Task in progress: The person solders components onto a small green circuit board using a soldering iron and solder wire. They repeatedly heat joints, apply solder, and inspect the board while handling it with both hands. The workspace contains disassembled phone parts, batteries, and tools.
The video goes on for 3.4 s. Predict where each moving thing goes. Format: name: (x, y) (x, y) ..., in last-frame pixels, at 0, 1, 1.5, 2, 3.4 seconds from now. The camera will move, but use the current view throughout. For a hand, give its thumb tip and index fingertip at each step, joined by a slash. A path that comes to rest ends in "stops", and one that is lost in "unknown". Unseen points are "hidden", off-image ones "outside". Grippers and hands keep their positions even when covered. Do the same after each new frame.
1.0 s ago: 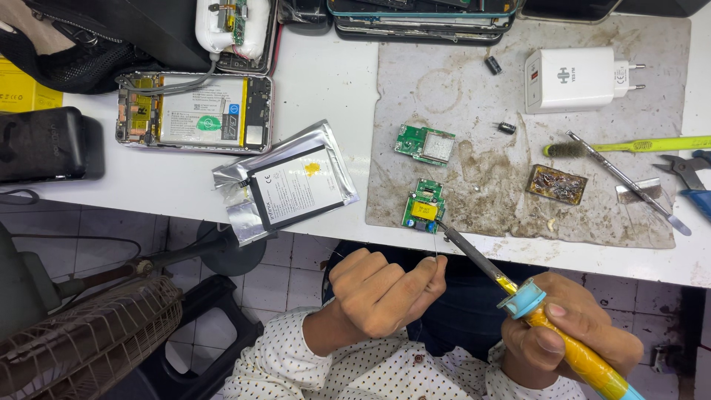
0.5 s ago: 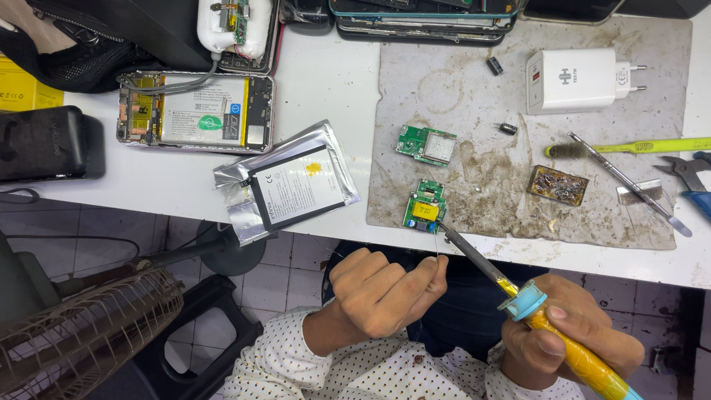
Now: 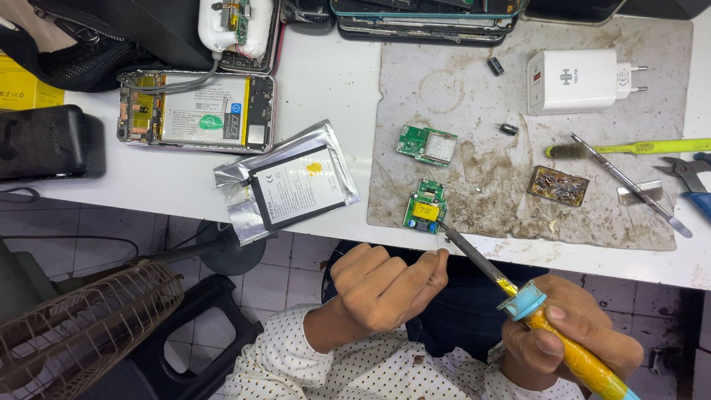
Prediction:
soldering iron with yellow and blue handle: (523, 301) outside outside hidden hidden
green circuit board with yellow transformer: (425, 208) (425, 208) (438, 209) (442, 227) (444, 243)
left hand: (441, 255)/(435, 250) (457, 333)/(432, 293) (432, 239)/(436, 199) (437, 278)/(430, 214) (438, 279)/(437, 203)
right hand: (555, 309)/(560, 297) (697, 326)/(692, 306) outside unknown

